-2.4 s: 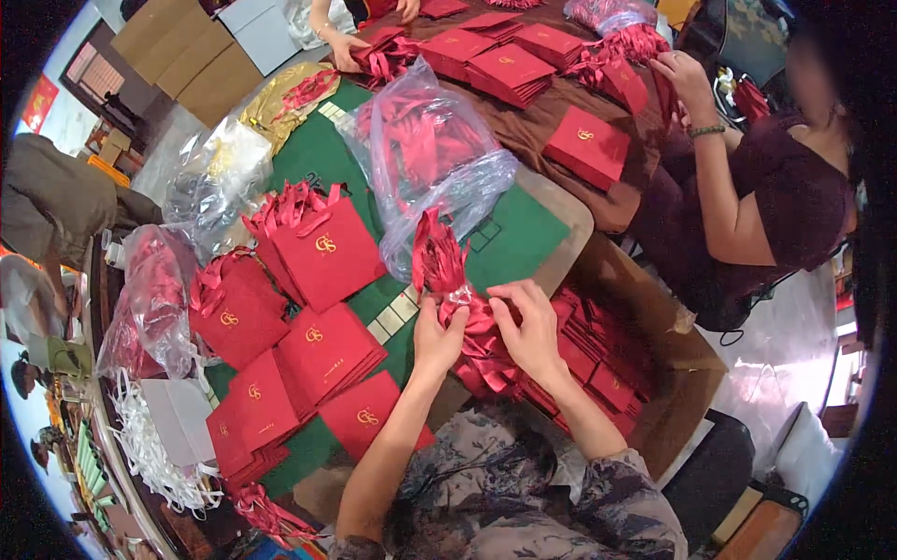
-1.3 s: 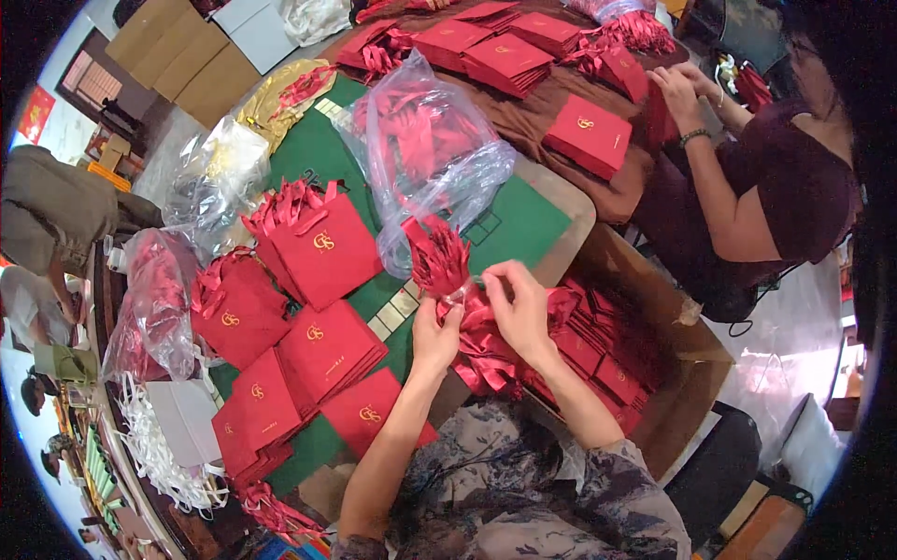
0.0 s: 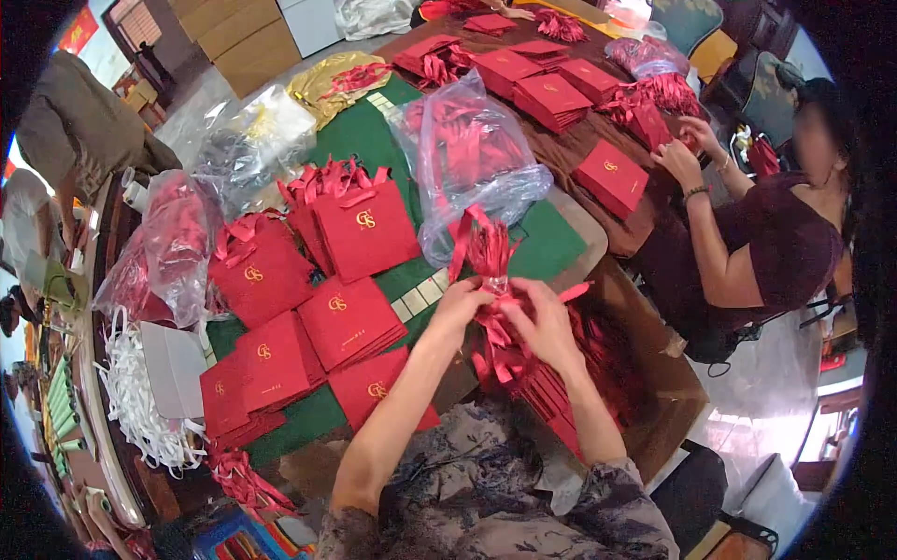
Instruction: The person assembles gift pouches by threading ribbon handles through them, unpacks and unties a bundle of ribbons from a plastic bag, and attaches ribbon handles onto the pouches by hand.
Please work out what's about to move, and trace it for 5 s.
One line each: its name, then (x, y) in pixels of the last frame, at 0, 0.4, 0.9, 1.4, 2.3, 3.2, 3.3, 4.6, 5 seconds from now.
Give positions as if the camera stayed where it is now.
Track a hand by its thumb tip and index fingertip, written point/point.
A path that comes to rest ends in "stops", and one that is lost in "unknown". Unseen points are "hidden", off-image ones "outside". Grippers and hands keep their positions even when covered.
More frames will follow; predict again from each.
clear plastic tie strip: (495, 286) (497, 281) (489, 276) (505, 262) (494, 271) hidden hidden (493, 275) (493, 264)
left hand: (492, 296)/(500, 281) (480, 270)/(480, 272) (483, 260)/(482, 258) (491, 282)/(494, 272) (459, 274)/(456, 273) (488, 274)/(472, 252) (487, 275)/(471, 252) (479, 276)/(473, 273) (489, 258)/(485, 254)
right hand: (508, 305)/(516, 282) (493, 315)/(512, 279) (507, 286)/(517, 259) (525, 243)/(526, 243) (557, 248)/(555, 241) (490, 263)/(481, 253) (489, 264)/(479, 254) (500, 284)/(506, 256) (503, 270)/(499, 250)

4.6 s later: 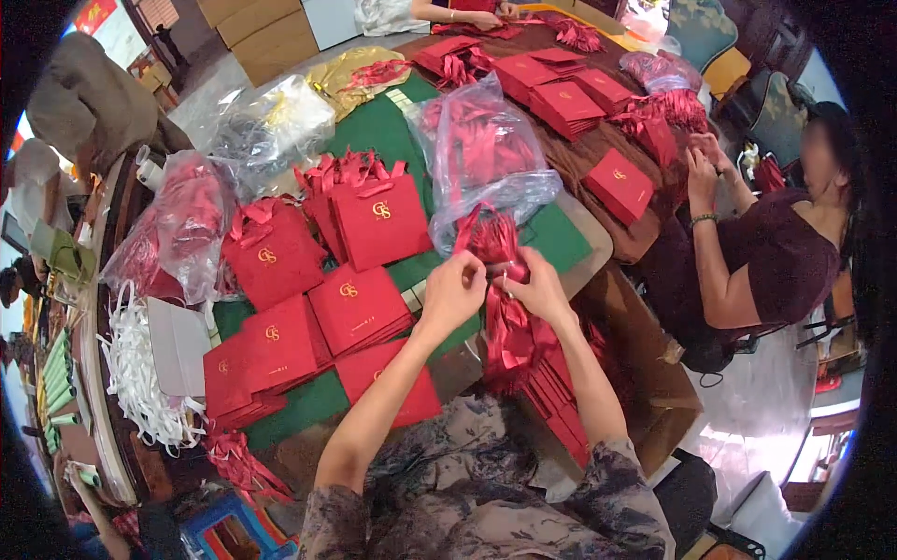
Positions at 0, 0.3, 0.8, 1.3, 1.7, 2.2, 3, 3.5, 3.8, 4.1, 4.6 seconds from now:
bundle of red ribbons: (505, 294) (505, 303) (519, 295) (528, 300) (520, 299) (518, 298) (502, 298) stops
clear plastic tie strip: (498, 272) (499, 260) (536, 252) (559, 262) (542, 273) (517, 277) hidden hidden (507, 288) (506, 283) (495, 263)
left hand: (484, 271)/(479, 268) (496, 254)/(492, 251) (515, 295)/(481, 274) (532, 294)/(504, 280) (513, 290)/(498, 282) (523, 287)/(510, 277) (504, 282)/(497, 270) (488, 285)/(504, 263) (495, 288)/(507, 263) (489, 279)/(493, 269) (476, 260)/(473, 259)
right hand: (504, 281)/(512, 255) (508, 267)/(506, 248) (562, 226)/(554, 236) (592, 234)/(587, 233) (570, 265)/(583, 267) (533, 269)/(534, 264) (515, 271)/(507, 261) (509, 296)/(513, 269) (514, 296)/(512, 269) (513, 293)/(510, 271) (506, 278)/(516, 242)

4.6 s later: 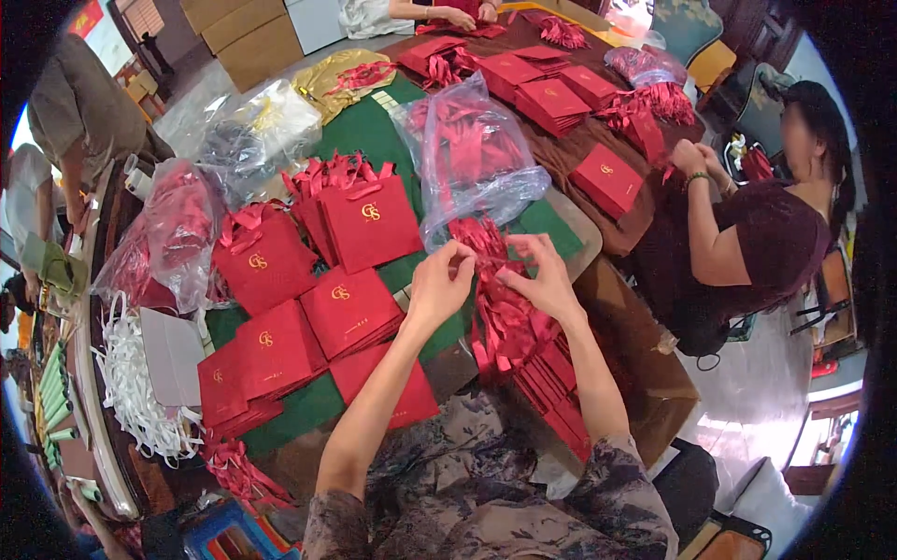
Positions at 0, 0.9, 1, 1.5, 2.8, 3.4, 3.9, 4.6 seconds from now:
bundle of red ribbons: (502, 294) (517, 292) (520, 295) (510, 290) (504, 319) (502, 318) (500, 313) (491, 311)
clear plastic tie strip: (491, 260) hidden hidden hidden (701, 298) hidden hidden hidden
loose red ribbon: hidden hidden hidden hidden (597, 279) (612, 383) (613, 423) (602, 416)
left hand: (471, 258)/(469, 257) (510, 282)/(455, 250) (517, 286)/(472, 250) (519, 272)/(494, 245) (487, 284)/(489, 280) (477, 279)/(476, 278) (470, 269)/(472, 269) (449, 274)/(450, 271)
right hand: (501, 275)/(511, 239) (524, 213)/(522, 218) (523, 208)/(522, 213) (500, 198)/(499, 203) (758, 315)/(748, 308) (631, 422)/(631, 423) (601, 446)/(600, 447) (582, 426)/(584, 424)

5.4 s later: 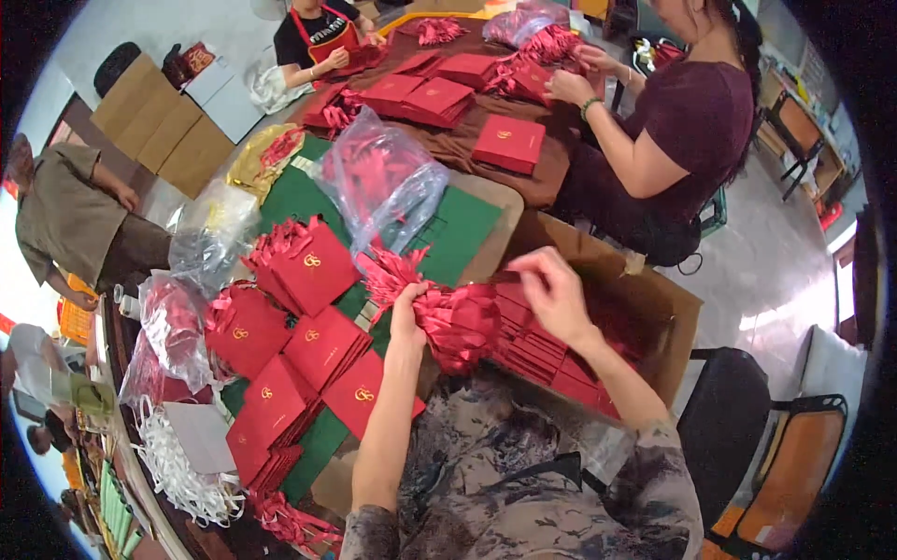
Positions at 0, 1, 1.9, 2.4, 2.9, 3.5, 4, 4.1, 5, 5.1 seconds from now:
bundle of red ribbons: (435, 308) (389, 263) (393, 254) stops
left hand: (423, 283)/(423, 280) (392, 220)/(383, 219) (334, 272)/(317, 273) (422, 419)/(424, 408) (474, 462)/(481, 450) (476, 459)/(480, 442) (415, 440)/(411, 430) (386, 435)/(367, 423) (397, 438)/(357, 426) (388, 442)/(355, 428)
right hand: (527, 278)/(518, 271) (397, 285)/(407, 240) (606, 365)/(608, 366) (593, 415)/(592, 404) (588, 420)/(584, 418) (612, 427)/(612, 423) (536, 357)/(534, 354) (485, 365)/(481, 356) (426, 350)/(425, 343) (440, 317)/(442, 309)

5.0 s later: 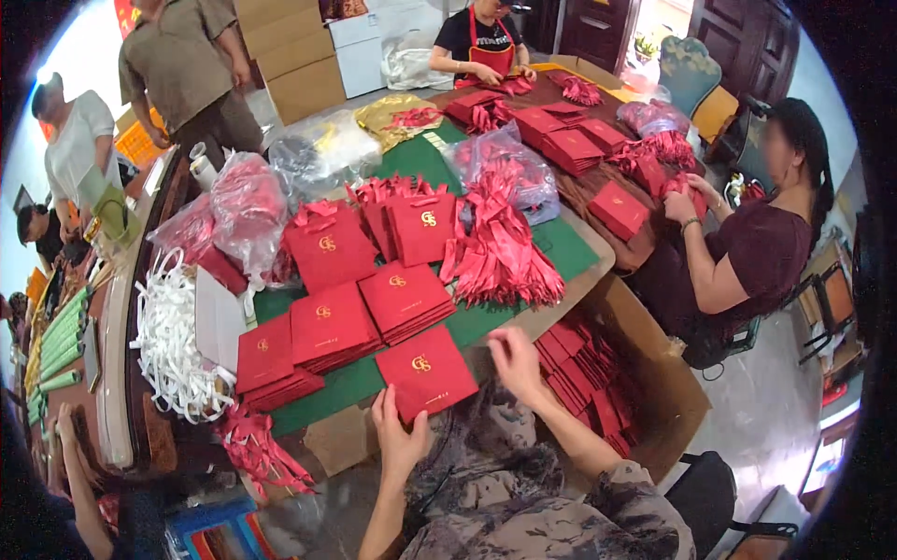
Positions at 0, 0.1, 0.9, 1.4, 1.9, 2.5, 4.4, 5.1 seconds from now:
red ribbon handle: hidden hidden hidden (527, 314) (524, 340) (516, 345) (487, 369) (457, 357)
left hand: (422, 413)/(390, 386) (411, 414)/(386, 387) (407, 396)/(397, 374) (432, 365)/(414, 338) (438, 368)/(415, 345) (434, 365)/(422, 349) (435, 364)/(438, 355) (428, 362)/(418, 354)
right hand: (492, 342)/(494, 335) (520, 318)/(524, 312) (508, 299)/(510, 287) (551, 350)/(546, 345) (455, 359)/(456, 352) (448, 354)/(452, 350) (447, 349)/(453, 346) (438, 334)/(442, 328)

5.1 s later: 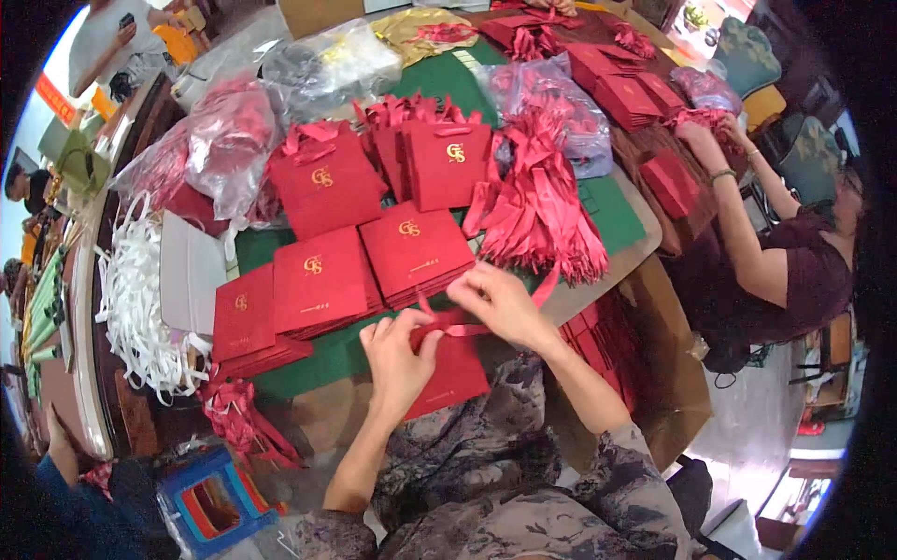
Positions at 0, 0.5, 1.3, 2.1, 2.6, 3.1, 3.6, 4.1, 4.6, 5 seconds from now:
red gift pouch with gold logo: (437, 365) (430, 357) (420, 356) (424, 358) (443, 364) (446, 365) (457, 357) (463, 354) (460, 377) (453, 377)
red ribbon handle: (474, 330) (488, 361) (451, 342) (432, 331) (434, 323) (436, 324) (442, 315) (453, 314) (482, 382) (476, 393)
left hand: (438, 333)/(428, 323) (438, 334)/(439, 312) (465, 366)/(460, 351) (391, 344)/(379, 320) (412, 350)/(406, 334) (405, 344)/(404, 338) (411, 344)/(411, 341) (419, 348)/(415, 339) (433, 353)/(430, 347) (434, 353)/(433, 352)
right hand: (454, 302)/(459, 292) (492, 379)/(499, 369) (479, 362)/(481, 350) (434, 348)/(432, 338) (436, 346)/(436, 338) (432, 351)/(434, 342) (426, 352)/(432, 342) (432, 348)/(440, 340) (441, 338)/(448, 331) (435, 340)/(443, 337)

